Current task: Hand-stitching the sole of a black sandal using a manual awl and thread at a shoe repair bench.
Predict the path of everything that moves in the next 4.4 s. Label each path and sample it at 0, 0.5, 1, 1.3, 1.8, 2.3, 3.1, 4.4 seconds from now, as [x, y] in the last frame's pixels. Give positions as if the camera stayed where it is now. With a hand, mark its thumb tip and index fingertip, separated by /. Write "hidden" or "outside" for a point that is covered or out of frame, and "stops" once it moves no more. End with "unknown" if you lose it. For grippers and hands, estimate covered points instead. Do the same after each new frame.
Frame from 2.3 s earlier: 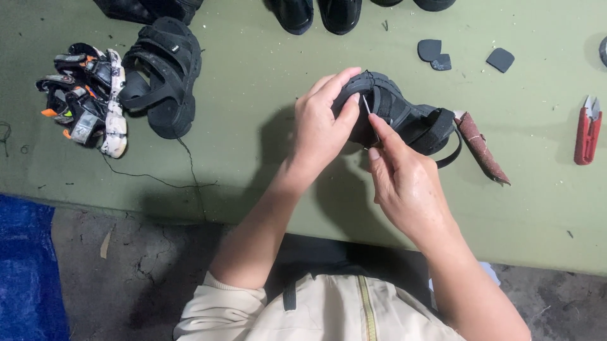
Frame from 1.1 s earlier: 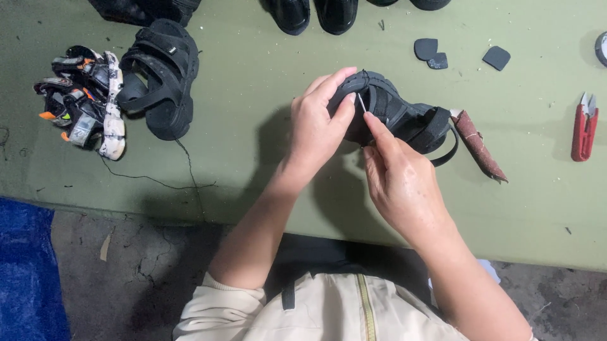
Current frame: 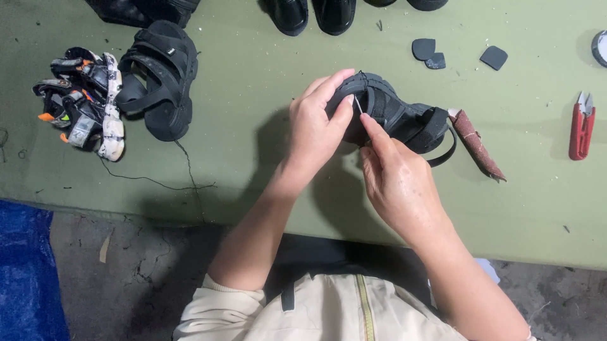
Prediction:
black strapped sandal: [390, 115] [390, 115] [391, 114] [391, 114] [397, 116] [404, 120] [422, 125] [409, 114]
stitching awl: [369, 128] [369, 128] [370, 127] [370, 126] [376, 129] [385, 133] [410, 140] [408, 146]
left hand: [348, 97]/[352, 70] [348, 97]/[351, 69] [348, 100]/[349, 70] [349, 103]/[349, 72] [353, 113]/[355, 77] [362, 115]/[369, 82] [386, 117]/[386, 90] [379, 114]/[396, 93]
right hand: [370, 155]/[367, 118] [370, 156]/[367, 119] [374, 154]/[367, 117] [376, 153]/[368, 118] [380, 157]/[376, 117] [385, 161]/[383, 121] [410, 164]/[412, 127] [417, 158]/[412, 117]

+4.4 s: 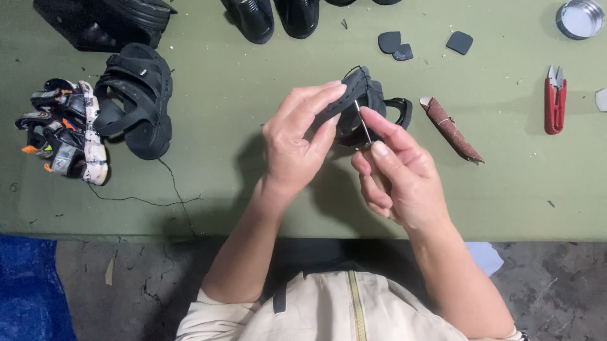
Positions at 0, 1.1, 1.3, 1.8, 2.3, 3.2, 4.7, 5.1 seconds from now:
black strapped sandal: [360, 107] [342, 103] [340, 107] [341, 108] [340, 105] [335, 102] [329, 107] [356, 137]
stitching awl: [368, 138] [355, 129] [355, 133] [350, 134] [351, 134] [345, 138] [404, 98] [405, 96]
left hand: [335, 110]/[343, 88] [320, 105]/[321, 81] [321, 106]/[319, 81] [326, 104]/[322, 84] [325, 104]/[319, 79] [313, 97]/[303, 73] [305, 106]/[302, 83] [326, 118]/[326, 96]
right hand: [377, 149]/[369, 109] [362, 138]/[351, 98] [361, 139]/[347, 101] [354, 144]/[344, 102] [356, 141]/[339, 96] [356, 152]/[331, 95] [378, 112]/[385, 92] [374, 101]/[376, 101]

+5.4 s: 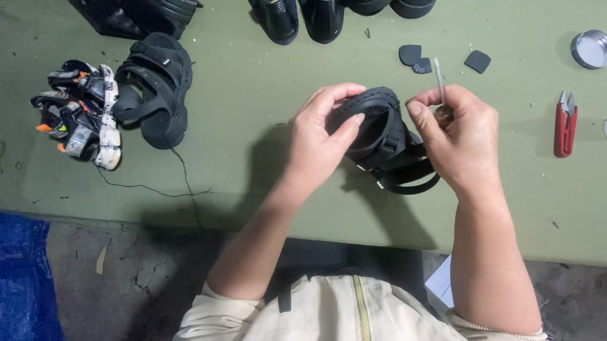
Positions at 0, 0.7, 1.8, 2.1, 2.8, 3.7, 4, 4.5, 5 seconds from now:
black strapped sandal: [384, 138] [374, 134] [394, 119] [391, 122] [387, 124] stops
stitching awl: [443, 104] [400, 96] [385, 152] [369, 154] [361, 146] stops
left hand: [355, 118]/[360, 93] [347, 114]/[359, 88] [350, 107]/[347, 86] [344, 111]/[343, 90] [342, 121]/[339, 93] [341, 117]/[338, 95] stops
right hand: [414, 104]/[417, 110] [389, 96]/[390, 102] [380, 174]/[374, 137] [364, 166]/[364, 136] [357, 160]/[359, 133] [356, 159]/[357, 131] [354, 159]/[354, 131] [357, 160]/[358, 130] [359, 162]/[359, 134]

